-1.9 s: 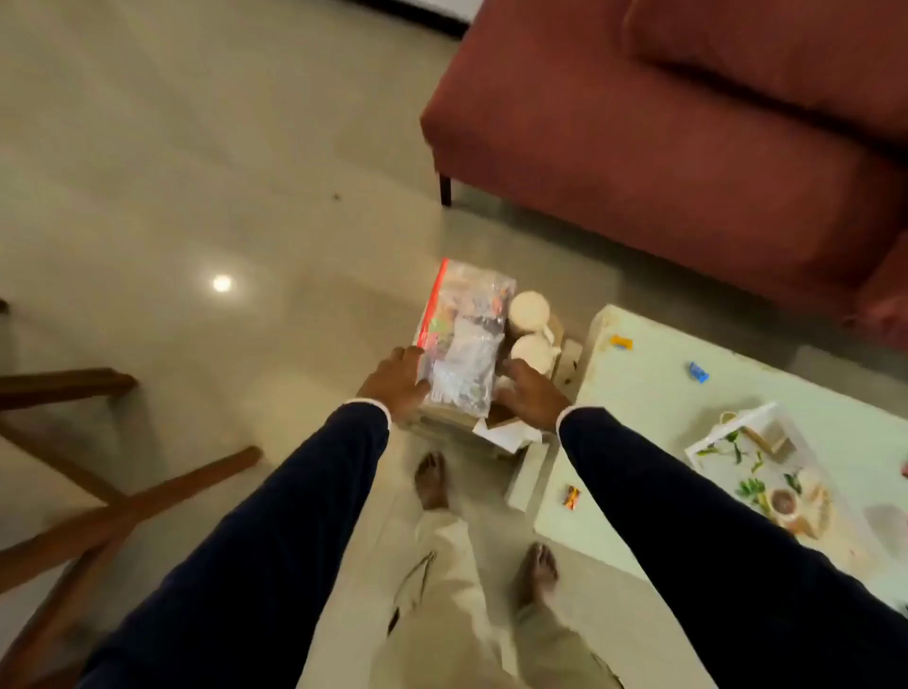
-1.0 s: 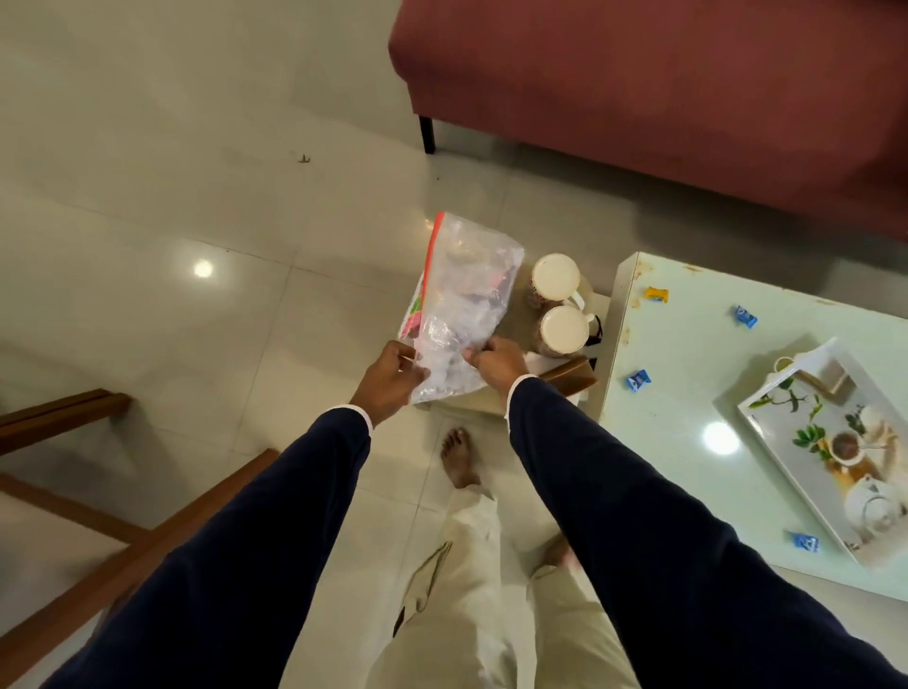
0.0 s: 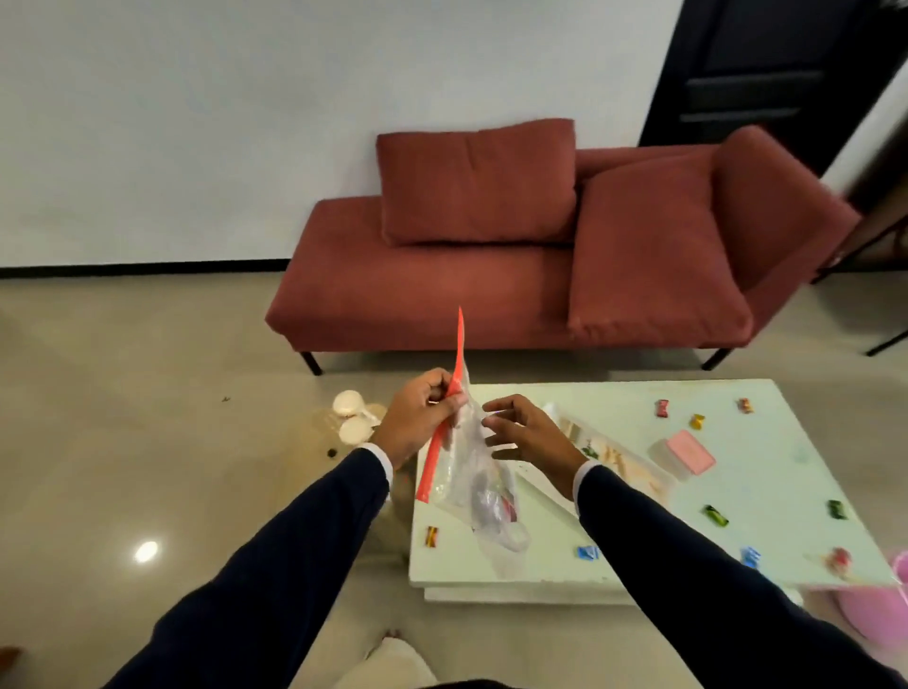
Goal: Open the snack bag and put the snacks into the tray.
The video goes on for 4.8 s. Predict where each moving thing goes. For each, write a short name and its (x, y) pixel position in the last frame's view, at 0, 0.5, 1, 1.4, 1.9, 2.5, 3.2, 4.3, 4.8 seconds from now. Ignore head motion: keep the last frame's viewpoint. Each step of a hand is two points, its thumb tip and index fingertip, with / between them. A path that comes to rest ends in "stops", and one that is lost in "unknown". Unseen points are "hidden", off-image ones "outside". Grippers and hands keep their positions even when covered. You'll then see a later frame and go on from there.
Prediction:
clear zip bag with red seal: (472, 462) (554, 467) (567, 430) (657, 411) (666, 418) (622, 376) (615, 361) hidden hidden
left hand: (460, 400)/(454, 404) (547, 383)/(556, 396) (564, 365)/(560, 375) (615, 357)/(618, 362) (638, 362)/(638, 370) (559, 350)/(560, 353) (594, 314)/(606, 302) unknown
right hand: (482, 417)/(485, 413) (555, 398)/(546, 385) (578, 369)/(574, 364) (639, 361)/(634, 348) (649, 352)/(644, 356) (668, 331)/(671, 334) (623, 368)/(602, 347) unknown

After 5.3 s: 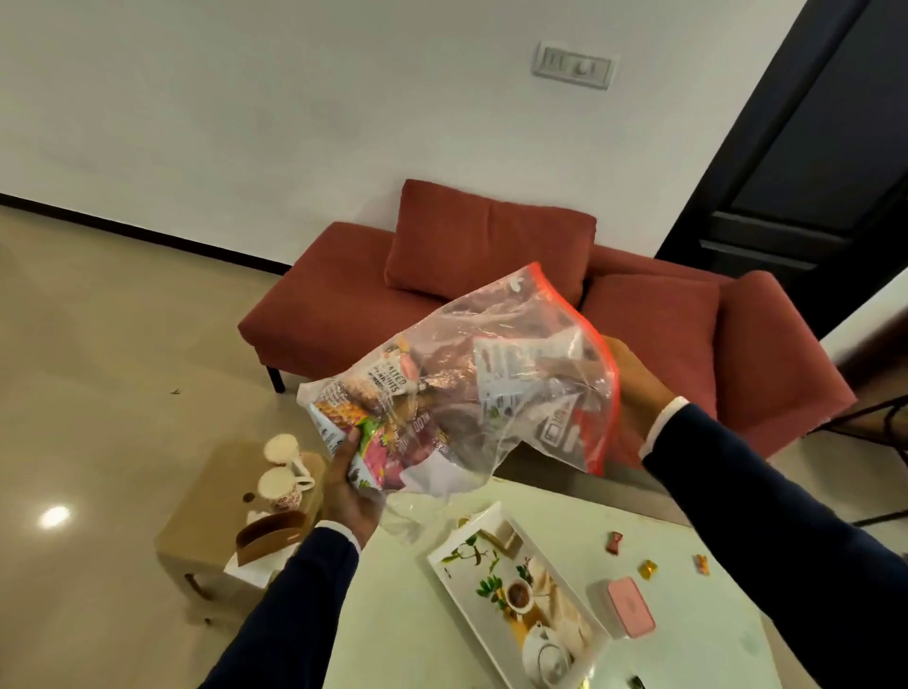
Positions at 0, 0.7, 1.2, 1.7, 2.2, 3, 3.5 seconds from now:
clear zip bag with red seal: hidden (435, 371) (477, 403) (472, 425) (449, 442) (441, 471) (497, 539)
pink and green snack packet: hidden (634, 429) (613, 469) (512, 525) (454, 539) (447, 547) hidden
black salted peanuts packet: hidden (371, 350) (422, 385) (413, 420) (380, 436) (384, 459) (455, 497)
maroon and gold aloo bhujia packet: hidden (404, 398) (453, 431) (439, 459) (404, 477) (401, 502) (454, 548)
pink and green snack packet: hidden (347, 409) (402, 446) (394, 471) (361, 488) (356, 510) (419, 537)

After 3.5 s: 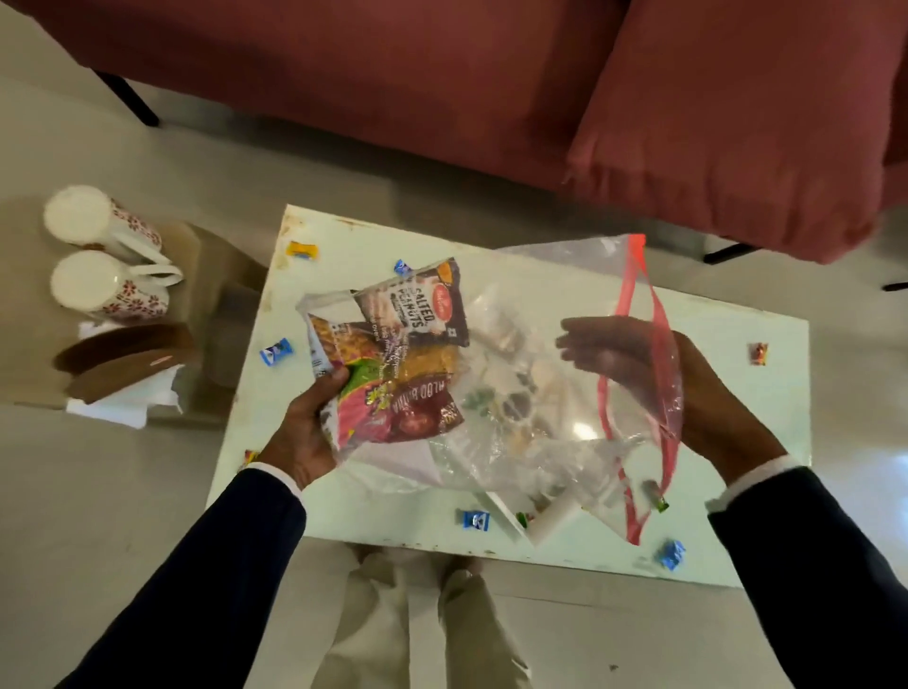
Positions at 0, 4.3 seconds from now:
clear zip bag with red seal: (497, 376) (448, 382)
black salted peanuts packet: (416, 305) (481, 313)
maroon and gold aloo bhujia packet: (418, 395) (554, 366)
pink and green snack packet: (350, 381) (325, 378)
left hand: (359, 367)/(375, 363) (331, 354)/(351, 336)

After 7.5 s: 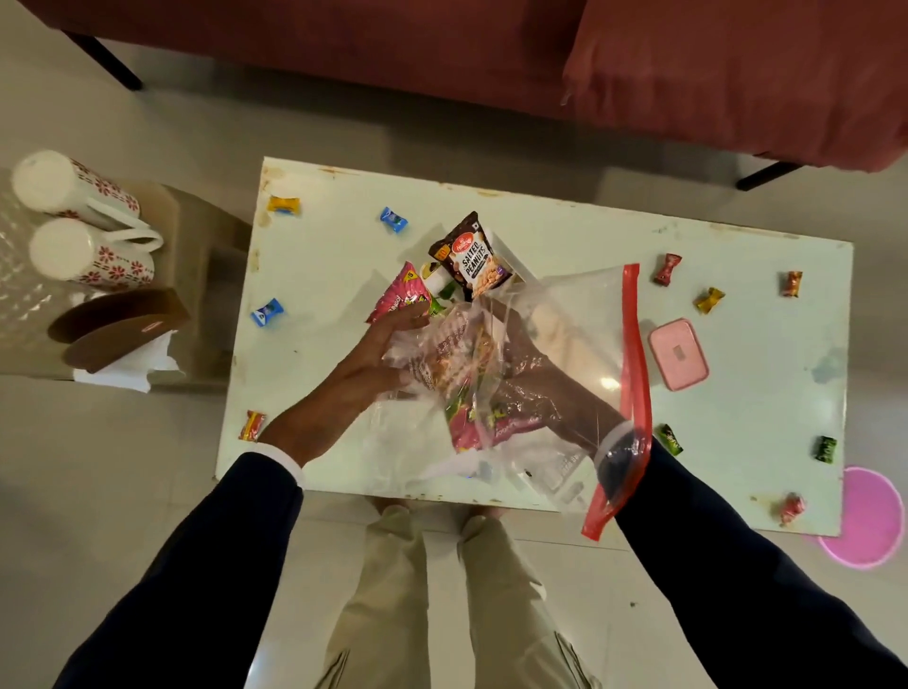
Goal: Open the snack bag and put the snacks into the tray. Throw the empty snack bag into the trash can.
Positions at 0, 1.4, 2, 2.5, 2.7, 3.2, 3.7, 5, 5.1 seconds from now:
clear zip bag with red seal: (518, 391) (316, 290) (391, 297) (437, 446) (494, 488) (884, 643) outside outside outside
pink and green snack packet: (472, 381) (509, 286) (500, 289) stops
left hand: (431, 379)/(428, 304) (275, 309)/(287, 302) (342, 330)/(339, 303) (398, 519)/(412, 404) (430, 625)/(436, 415) outside outside outside outside
right hand: (469, 405)/(461, 326) (533, 298)/(524, 317) (478, 356)/(498, 299) (464, 476)/(477, 383) (519, 522)/(552, 412) outside outside outside outside

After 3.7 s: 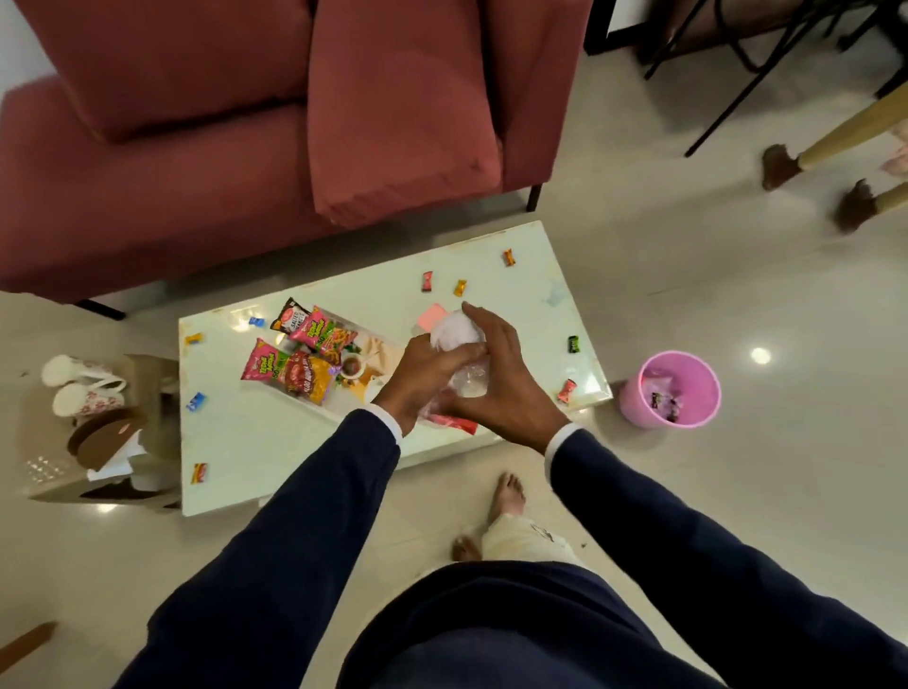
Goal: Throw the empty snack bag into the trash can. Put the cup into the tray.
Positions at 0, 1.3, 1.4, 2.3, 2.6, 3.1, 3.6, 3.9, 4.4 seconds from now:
clear zip bag with red seal: (458, 358) (748, 383) (737, 387) (668, 393) (668, 393) (668, 393) hidden hidden hidden
left hand: (485, 346)/(474, 343) (783, 407)/(764, 356) (747, 400)/(745, 365) (655, 392)/(657, 374) (688, 366)/(676, 326) (668, 327)/(638, 278) (455, 467)/(411, 424) (352, 506)/(299, 468) (189, 476)/(138, 450)
right hand: (429, 403)/(462, 312) (762, 381)/(753, 375) (753, 387)/(749, 384) (692, 403)/(684, 376) (700, 367)/(702, 336) (692, 303)/(683, 251) (501, 416)/(475, 352) (404, 453)/(370, 390) (254, 413)/(216, 368)

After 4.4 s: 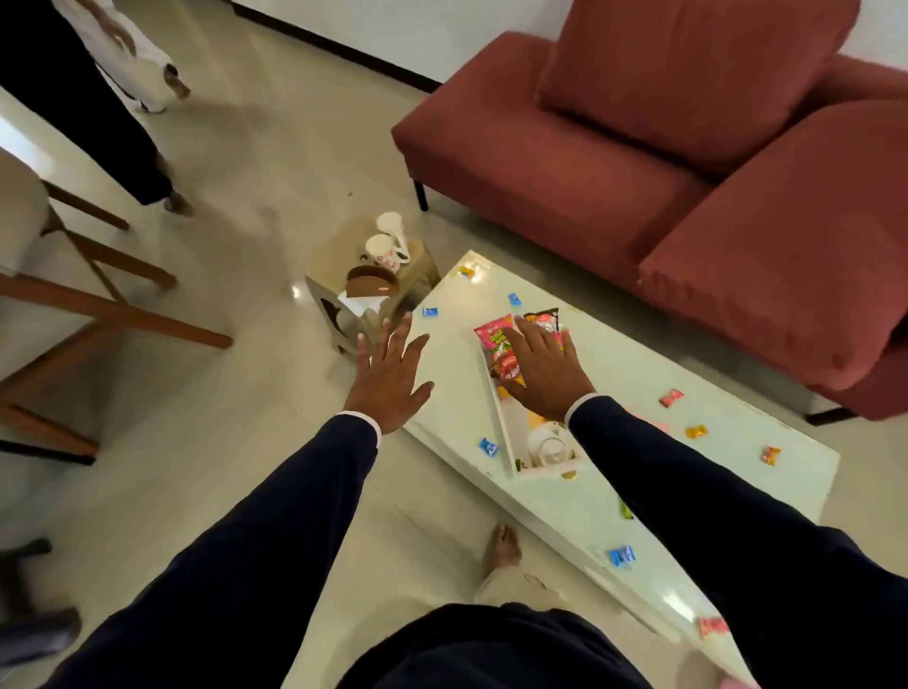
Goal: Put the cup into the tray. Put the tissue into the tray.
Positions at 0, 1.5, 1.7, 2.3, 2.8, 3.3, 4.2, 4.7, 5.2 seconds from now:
white mug with red flowers: (392, 229) (392, 239) (400, 235) (508, 300) (561, 399) (562, 395) stops
white mug with red flowers: (383, 251) (397, 260) (397, 261) (438, 290) (514, 400) (521, 411) (538, 414) stops
left hand: (429, 381)/(420, 334) (389, 255)/(378, 235) (387, 259)/(380, 239) (428, 286)/(436, 262) (510, 399)/(526, 372) (522, 416)/(531, 386) (449, 339)/(461, 327) (357, 282)/(357, 258) (346, 259)/(344, 257)
right hand: (501, 383)/(507, 330) (384, 238)/(375, 224) (395, 238)/(385, 219) (492, 305)/(503, 275) (563, 409)/(561, 376) (568, 407)/(557, 373) (481, 342)/(483, 327) (386, 293)/(386, 292) (366, 307)/(367, 294)

